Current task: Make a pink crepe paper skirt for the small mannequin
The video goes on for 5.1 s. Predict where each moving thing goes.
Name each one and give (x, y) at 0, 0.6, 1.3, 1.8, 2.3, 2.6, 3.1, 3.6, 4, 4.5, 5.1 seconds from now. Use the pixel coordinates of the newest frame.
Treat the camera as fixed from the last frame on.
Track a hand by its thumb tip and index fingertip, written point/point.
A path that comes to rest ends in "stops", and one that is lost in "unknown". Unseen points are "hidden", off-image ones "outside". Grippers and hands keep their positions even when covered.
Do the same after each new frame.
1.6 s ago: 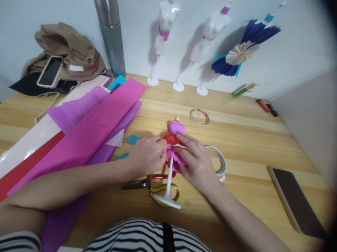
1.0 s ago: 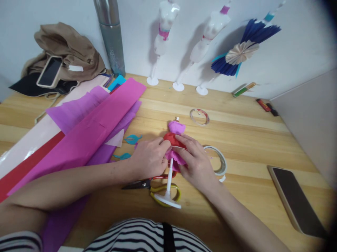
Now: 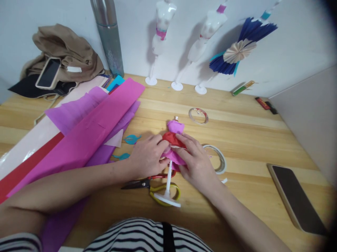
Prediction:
left hand: (164, 156)/(164, 150) (165, 153)/(165, 151) (162, 151)/(167, 151) (163, 150)/(166, 151) (163, 150)/(165, 151) (164, 149)/(166, 150) (173, 155)/(175, 151) (172, 153)/(171, 150) (172, 155)/(169, 153) (173, 158)/(175, 150) (170, 154)/(169, 152)
right hand: (177, 155)/(170, 148) (178, 156)/(169, 149) (179, 157)/(169, 150) (180, 159)/(170, 150) (180, 162)/(169, 151) (181, 163)/(181, 140) (185, 156)/(182, 137) (184, 148)/(177, 148) (181, 151)/(173, 150) (181, 148)/(176, 149) (179, 151)/(173, 150)

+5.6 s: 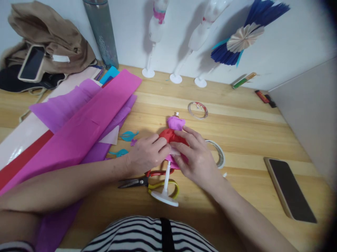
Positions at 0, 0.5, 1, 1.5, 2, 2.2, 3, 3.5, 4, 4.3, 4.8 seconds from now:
small mannequin in pink and red crepe paper dress: (172, 146) (173, 147) (173, 146) (169, 142) (171, 144) (178, 145) (177, 145) (169, 144) (166, 143) (167, 142) (172, 142)
left hand: (166, 151)/(164, 149) (156, 148)/(160, 148) (157, 147)/(155, 149) (164, 145)/(160, 142) (158, 142)/(153, 143) (164, 144)/(157, 149) (172, 174)/(172, 171) (175, 175)/(170, 175) (166, 176)/(170, 168) (166, 175)/(167, 170) (183, 150)/(177, 152)
right hand: (175, 151)/(169, 146) (189, 154)/(185, 155) (165, 169)/(174, 185) (164, 164)/(173, 177) (161, 176)/(167, 187) (194, 159)/(195, 166) (189, 152)/(188, 156) (176, 153)/(183, 152) (178, 150)/(178, 148) (180, 142)/(181, 149) (185, 137)/(189, 148)

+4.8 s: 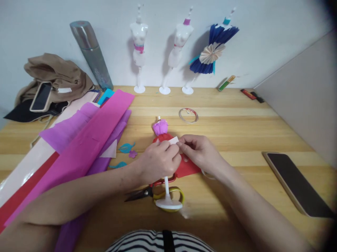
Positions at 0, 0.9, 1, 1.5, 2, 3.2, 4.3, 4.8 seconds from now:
left hand: (175, 156)/(171, 159) (161, 152)/(160, 154) (161, 152)/(160, 154) (163, 149)/(163, 150) (162, 151)/(162, 152) (165, 154)/(161, 155) (164, 152)/(164, 151) (166, 152)/(166, 152)
right hand: (176, 143)/(181, 153) (170, 146)/(173, 153) (167, 147)/(175, 154) (168, 143)/(175, 151) (169, 142)/(178, 150) (168, 148)/(175, 150) (164, 146)/(175, 152) (166, 145)/(178, 152)

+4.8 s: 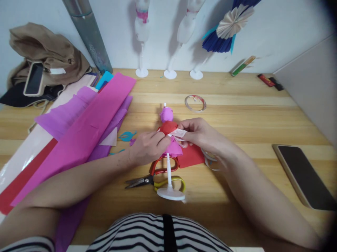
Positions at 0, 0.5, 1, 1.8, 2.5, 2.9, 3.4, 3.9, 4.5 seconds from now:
right hand: (169, 134)/(181, 141) (170, 137)/(181, 141) (173, 136)/(177, 141) (174, 133)/(175, 140) (174, 134)/(172, 139) (173, 134)/(173, 139) (172, 134)/(174, 139) (170, 131)/(174, 137) (171, 129)/(175, 134)

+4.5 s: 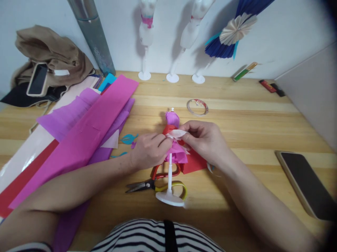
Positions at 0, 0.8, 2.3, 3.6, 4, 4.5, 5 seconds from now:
right hand: (174, 133)/(178, 138) (175, 140)/(180, 147) (181, 145)/(185, 150) (178, 136)/(183, 146) (180, 134)/(184, 141) (178, 134)/(186, 142) (177, 138)/(181, 143)

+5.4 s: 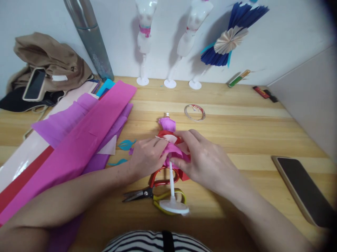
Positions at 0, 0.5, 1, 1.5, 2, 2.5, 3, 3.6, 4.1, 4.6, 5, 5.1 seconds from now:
left hand: (166, 147)/(165, 150) (163, 146)/(165, 148) (162, 148)/(168, 146) (160, 151)/(170, 140) (158, 152)/(168, 138) (163, 138)/(165, 138) (162, 137)/(161, 144) (162, 140)/(162, 146) (161, 144)/(163, 149) (167, 155)/(164, 154) (164, 136)/(159, 153) (164, 137)/(159, 153)
right hand: (174, 155)/(174, 138) (174, 148)/(171, 144) (175, 143)/(171, 142) (177, 144)/(171, 140) (176, 143)/(172, 142) (177, 147)/(170, 141) (177, 147)/(171, 140) (175, 147)/(169, 141) (175, 145)/(168, 141) (171, 145)/(168, 142) (171, 149)/(168, 142) (170, 149)/(167, 142)

